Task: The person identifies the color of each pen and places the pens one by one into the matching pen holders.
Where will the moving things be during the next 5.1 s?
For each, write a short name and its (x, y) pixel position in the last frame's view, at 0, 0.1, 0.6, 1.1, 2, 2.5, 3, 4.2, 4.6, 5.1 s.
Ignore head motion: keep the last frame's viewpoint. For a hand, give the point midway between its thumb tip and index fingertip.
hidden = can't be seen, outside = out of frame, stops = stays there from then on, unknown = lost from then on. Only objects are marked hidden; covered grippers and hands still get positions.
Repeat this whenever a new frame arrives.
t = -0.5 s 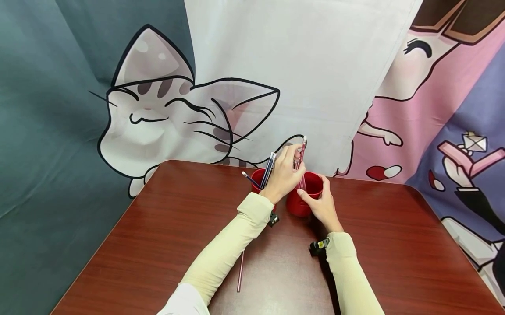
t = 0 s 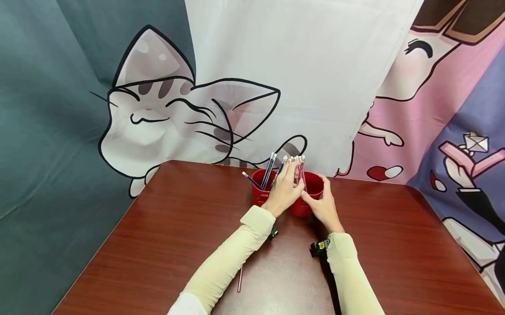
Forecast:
red pencil with white eraser: (241, 275) (241, 275) (241, 275) (241, 275) (241, 275) (241, 275) (239, 265) (251, 201) (271, 175) (297, 157)
left hand: (301, 171) (301, 173) (299, 174) (290, 180) (255, 215) (244, 240) (244, 244) (260, 187) (277, 166) (301, 150)

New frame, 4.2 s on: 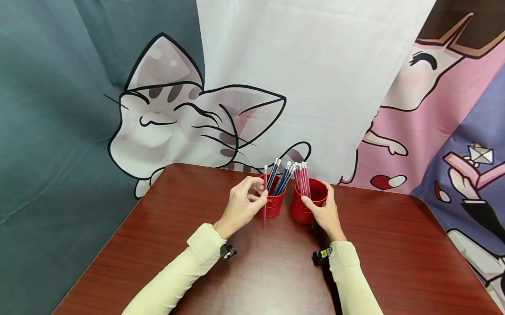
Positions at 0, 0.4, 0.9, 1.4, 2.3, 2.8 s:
red pencil with white eraser: (265, 197) (281, 176) (304, 161) (305, 171) hidden hidden
left hand: (265, 190) (282, 170) (306, 155) (307, 168) (303, 182) (302, 182)

